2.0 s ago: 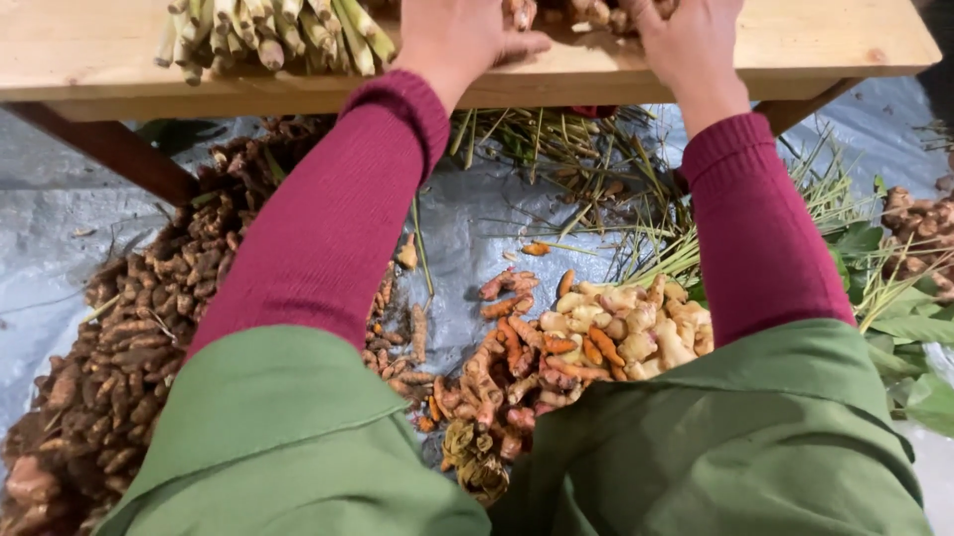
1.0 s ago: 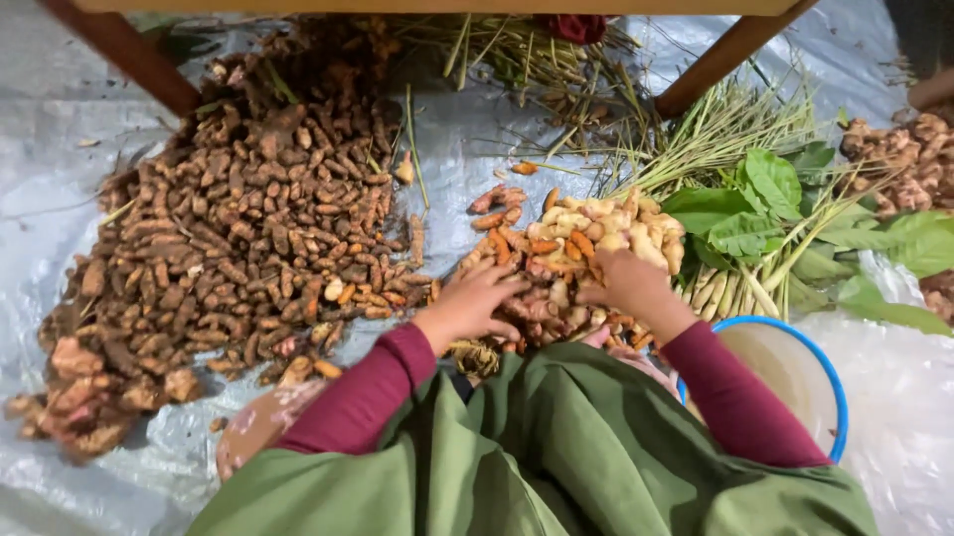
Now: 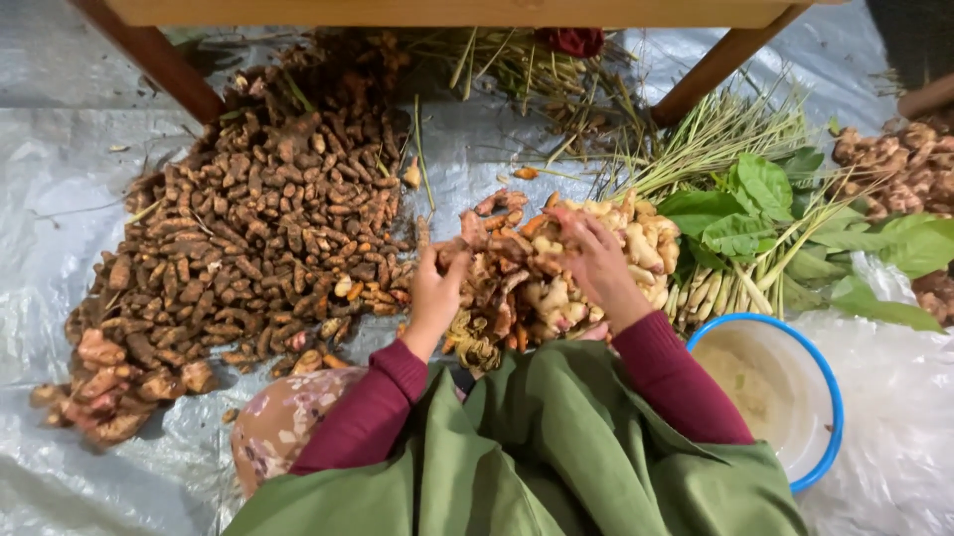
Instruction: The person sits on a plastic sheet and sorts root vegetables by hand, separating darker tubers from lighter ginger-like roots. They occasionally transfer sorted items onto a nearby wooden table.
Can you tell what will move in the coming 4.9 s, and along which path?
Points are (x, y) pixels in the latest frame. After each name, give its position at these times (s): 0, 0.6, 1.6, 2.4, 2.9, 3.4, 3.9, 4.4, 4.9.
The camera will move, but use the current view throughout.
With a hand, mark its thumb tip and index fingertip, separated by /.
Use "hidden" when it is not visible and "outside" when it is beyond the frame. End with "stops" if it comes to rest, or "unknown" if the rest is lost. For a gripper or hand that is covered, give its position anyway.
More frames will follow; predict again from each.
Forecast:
handful of reddish-brown roots: (484, 238) (552, 143) outside outside outside outside outside outside hidden
left hand: (464, 256)/(458, 262) (475, 228)/(464, 197) (483, 237)/(490, 216) (483, 234)/(494, 217) (488, 232)/(497, 221) (488, 235)/(496, 223) (487, 238)/(496, 228) (475, 236)/(483, 228) (466, 272)/(472, 260)
right hand: (558, 235)/(556, 234) (568, 166)/(578, 170) outside outside outside outside outside outside (598, 205)/(592, 189)

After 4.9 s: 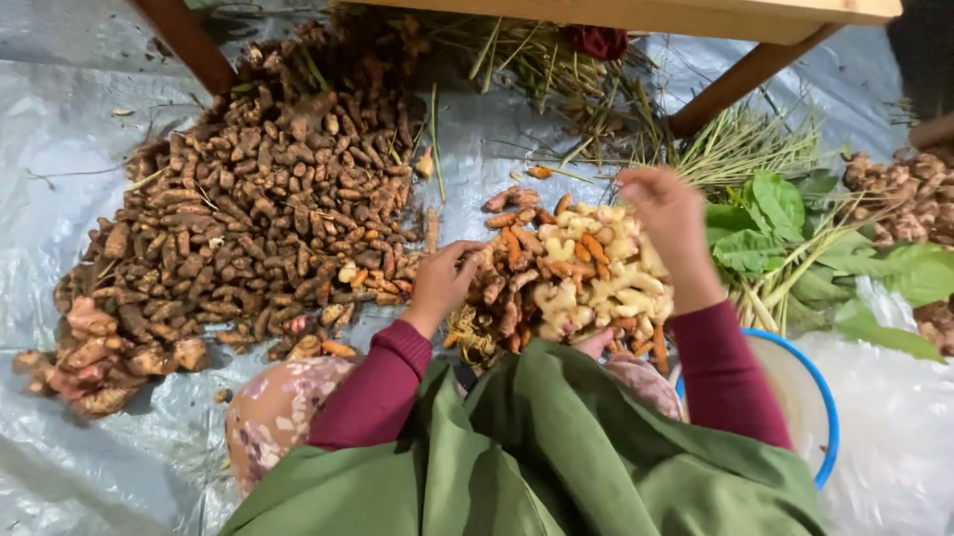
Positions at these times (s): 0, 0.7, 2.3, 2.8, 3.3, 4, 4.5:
handful of brown knobby roots: (495, 283) (468, 268) outside hidden hidden hidden hidden
left hand: (477, 260)/(484, 249) (456, 276)/(457, 271) (493, 265)/(496, 240) (489, 271)/(487, 234) (489, 265)/(499, 253) (466, 287)/(472, 277) (473, 296)/(468, 276)
right hand: (622, 201)/(616, 184) (560, 259)/(559, 234) outside unknown

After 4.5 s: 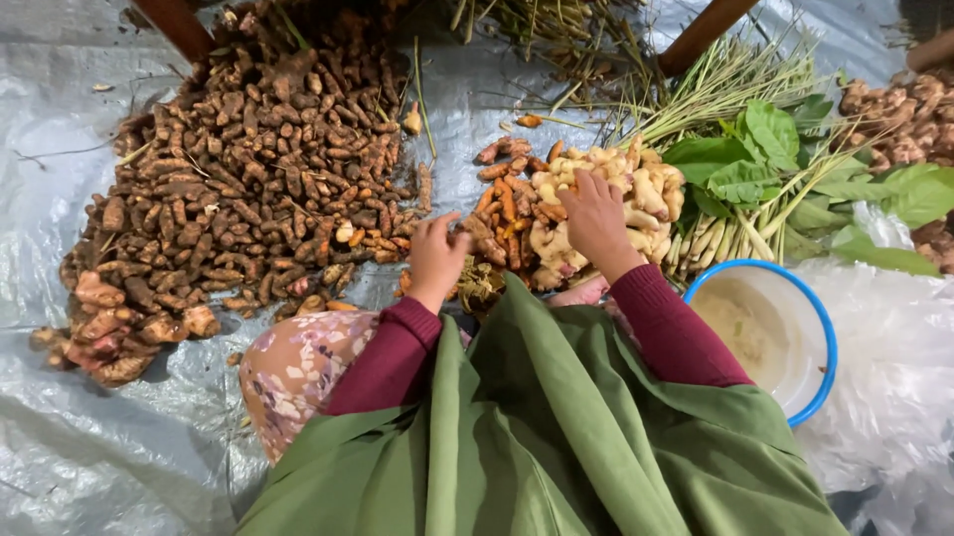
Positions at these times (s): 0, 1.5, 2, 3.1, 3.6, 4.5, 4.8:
bunch of pinkish-brown roots: (504, 153) (494, 138) (516, 123) outside outside hidden hidden
left hand: (469, 239)/(462, 221) (438, 189)/(431, 195) (475, 199)/(479, 176) (491, 193)/(496, 178) (494, 199)/(500, 185) (492, 218)/(495, 202) (555, 201)/(554, 186)
right hand: (569, 211)/(562, 201) (491, 146)/(491, 129) (521, 118)/(531, 112) outside outside (609, 156)/(607, 120) (592, 217)/(600, 163)

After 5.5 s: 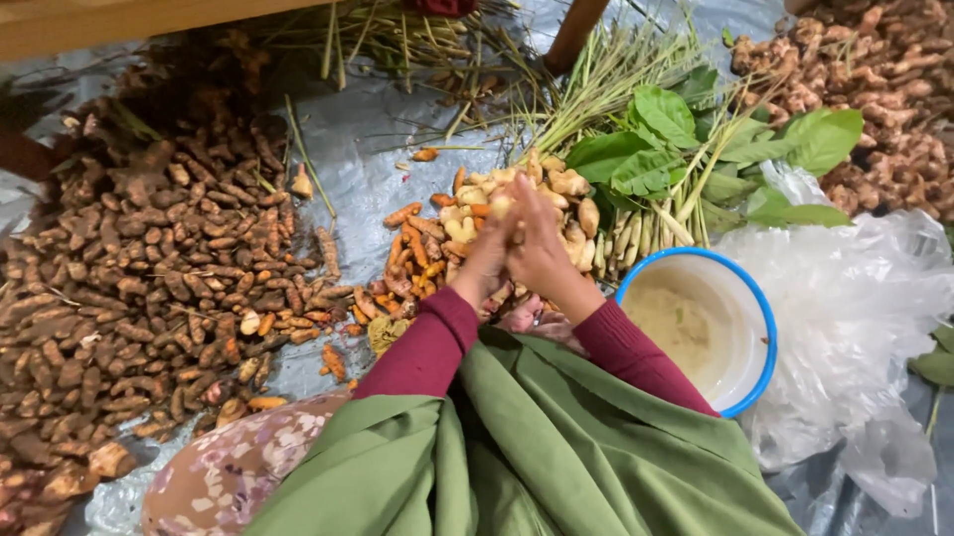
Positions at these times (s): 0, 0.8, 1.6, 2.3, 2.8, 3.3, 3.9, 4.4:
handful of pale ginger roots: (499, 208) (479, 191) outside outside hidden hidden hidden hidden
handful of pale ginger roots: (574, 216) (567, 190) outside outside hidden hidden hidden hidden
left hand: (532, 201)/(527, 190) (477, 171)/(480, 163) outside outside outside outside (498, 235)/(493, 201) (504, 283)/(494, 223)
right hand: (507, 243)/(522, 180) (563, 210)/(564, 174) outside outside unknown

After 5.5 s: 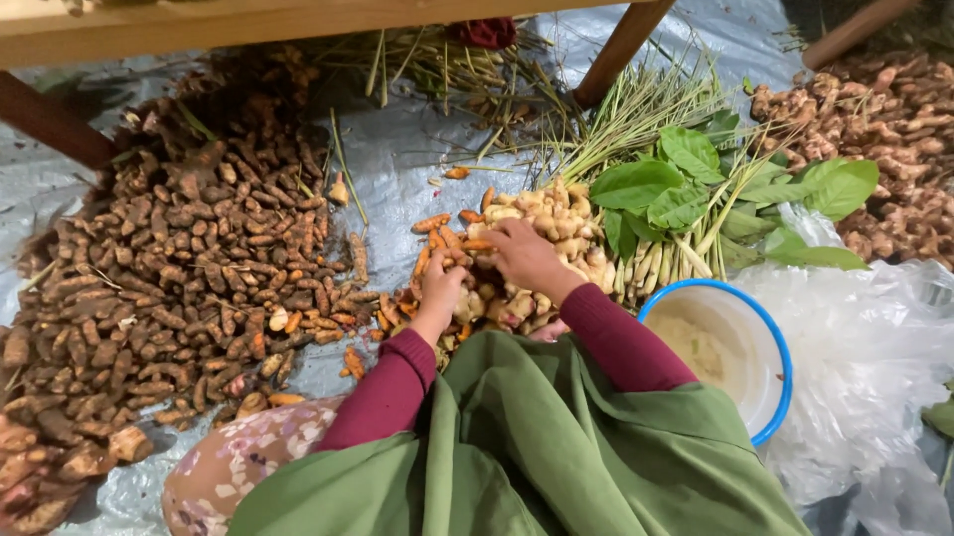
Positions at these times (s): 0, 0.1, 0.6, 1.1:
orange turmeric root: (473, 217) (469, 219) (434, 222) (435, 222)
orange-brown turmeric root: (479, 244) (474, 250) (473, 220) (505, 205)
left hand: (464, 279)/(462, 263) (471, 277)/(464, 264) (441, 234)/(428, 232) (473, 266)/(455, 239)
right hand: (488, 257)/(478, 236) (480, 262)/(475, 243) (475, 233)/(477, 217) (511, 210)/(507, 206)

